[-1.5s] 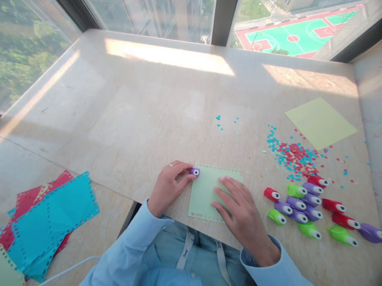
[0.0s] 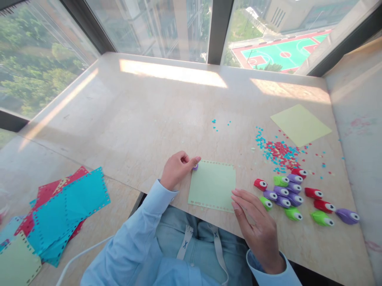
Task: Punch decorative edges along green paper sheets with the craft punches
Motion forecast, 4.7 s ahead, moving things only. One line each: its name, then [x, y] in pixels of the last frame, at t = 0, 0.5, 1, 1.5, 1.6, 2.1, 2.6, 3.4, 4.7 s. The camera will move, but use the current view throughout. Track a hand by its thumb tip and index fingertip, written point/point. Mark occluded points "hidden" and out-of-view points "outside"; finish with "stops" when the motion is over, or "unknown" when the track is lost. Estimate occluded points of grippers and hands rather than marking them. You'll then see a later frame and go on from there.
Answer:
purple craft punch: [195, 166] [196, 166] [195, 167] [194, 166] [193, 166] [192, 165] [186, 162] [224, 192] [247, 177]
left hand: [200, 158]/[188, 165] [199, 159]/[187, 167] [197, 162]/[189, 165] [196, 161]/[192, 162] [196, 161]/[192, 162] [195, 157]/[189, 161] [191, 167]/[187, 159] [228, 195]/[227, 191] [225, 188]/[223, 175]
right hand: [237, 205]/[230, 198] [242, 205]/[239, 198] [243, 204]/[239, 198] [243, 205]/[238, 200] [242, 206]/[236, 200] [238, 207]/[231, 201] [239, 207]/[232, 202] [233, 205]/[226, 190] [248, 179]/[241, 173]

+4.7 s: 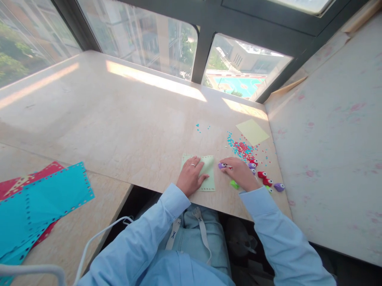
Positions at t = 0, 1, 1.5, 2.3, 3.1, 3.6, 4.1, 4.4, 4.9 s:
purple craft punch: [223, 166] [218, 163] [219, 165] [215, 165] stops
right hand: [223, 168]/[218, 164] [219, 166]/[216, 162] [219, 167]/[216, 164] [215, 168]/[212, 163] [217, 164]/[214, 160] [221, 158]/[219, 155] [215, 159]/[218, 158] [217, 161]/[218, 158] [217, 161]/[218, 158]

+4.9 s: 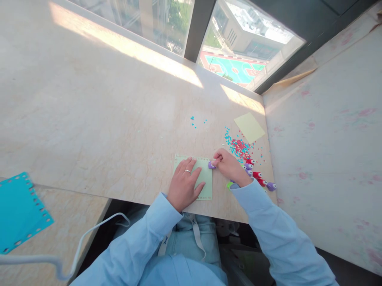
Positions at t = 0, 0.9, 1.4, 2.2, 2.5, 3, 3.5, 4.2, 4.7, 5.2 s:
purple craft punch: [212, 164] [215, 165] [226, 166] stops
light green paper sheet with punched edges: [196, 178] [197, 178] [198, 179] [199, 182] [200, 186] stops
right hand: [214, 163]/[216, 159] [216, 168]/[213, 163] [227, 168]/[225, 164] [219, 200]/[212, 197] [225, 199]/[218, 203] [234, 201]/[229, 218] [238, 203]/[235, 218] [234, 205]/[226, 218] [227, 201]/[223, 213] [226, 201]/[222, 214]

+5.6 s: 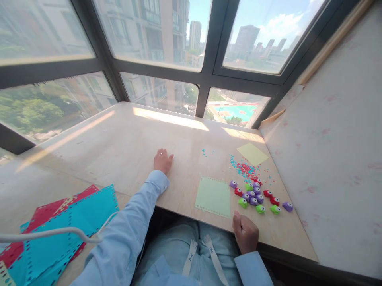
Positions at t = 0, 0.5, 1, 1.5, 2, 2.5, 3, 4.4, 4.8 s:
light green paper sheet with punched edges: [214, 196] [214, 196] [214, 196] [214, 196] [214, 196] [214, 192] [216, 191] [219, 188] [217, 243]
left hand: [170, 155]/[166, 151] [192, 161]/[185, 155] [178, 148]/[180, 145] [197, 154]/[199, 151] [204, 186]/[204, 179] [212, 205]/[212, 195] [207, 195]/[210, 188] [182, 184]/[185, 183] [177, 190]/[180, 189]
right hand: [235, 215]/[235, 229] [234, 215]/[235, 230] [234, 216]/[235, 230] [235, 215]/[235, 230] [243, 209]/[238, 209] [241, 204]/[235, 201] [227, 191]/[227, 197] [233, 191]/[235, 196] [219, 260]/[221, 248]

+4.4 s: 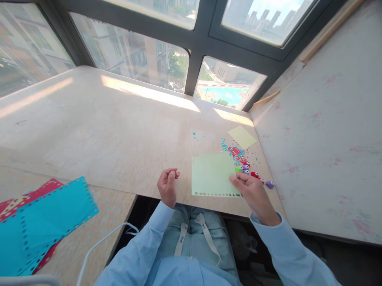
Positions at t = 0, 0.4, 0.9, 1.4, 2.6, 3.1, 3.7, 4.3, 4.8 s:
light green paper sheet with punched edges: [214, 175] [211, 227] [197, 220] [198, 196] [158, 166] [154, 171] [150, 129] [171, 138] [206, 136]
left hand: [172, 172]/[176, 171] [167, 179]/[170, 178] [162, 187]/[165, 185] [160, 184]/[163, 183] [147, 175]/[140, 175] [148, 167]/[146, 166] [142, 127]/[143, 129] [171, 137]/[170, 137] [201, 134]/[199, 136]
right hand: [229, 178]/[230, 182] [213, 244]/[213, 230] [195, 235]/[198, 231] [194, 208]/[199, 200] [174, 184]/[172, 178] [165, 171]/[167, 175] [180, 176]/[177, 174] [197, 183]/[191, 180] [201, 185]/[195, 183]

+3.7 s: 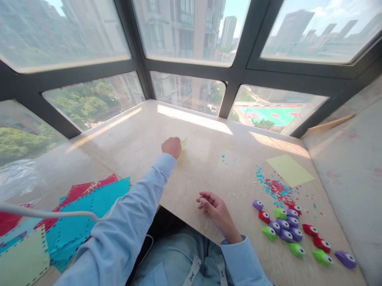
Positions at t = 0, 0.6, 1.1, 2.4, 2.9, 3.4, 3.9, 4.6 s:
light green paper sheet with punched edges: [183, 146] [199, 157] [238, 160] [198, 180] [212, 180] [239, 180] [257, 170] [214, 151]
left hand: [176, 144]/[177, 146] [199, 155]/[198, 156] [229, 157]/[227, 158] [191, 174]/[190, 177] [203, 173]/[202, 177] [229, 173]/[228, 176] [248, 164]/[246, 167] [211, 145]/[211, 149]
right hand: [201, 198]/[199, 194] [218, 212]/[212, 206] [222, 216]/[216, 210] [224, 216]/[218, 209] [228, 217]/[223, 211] [239, 232]/[232, 227] [240, 230]/[234, 225] [240, 229]/[234, 223]

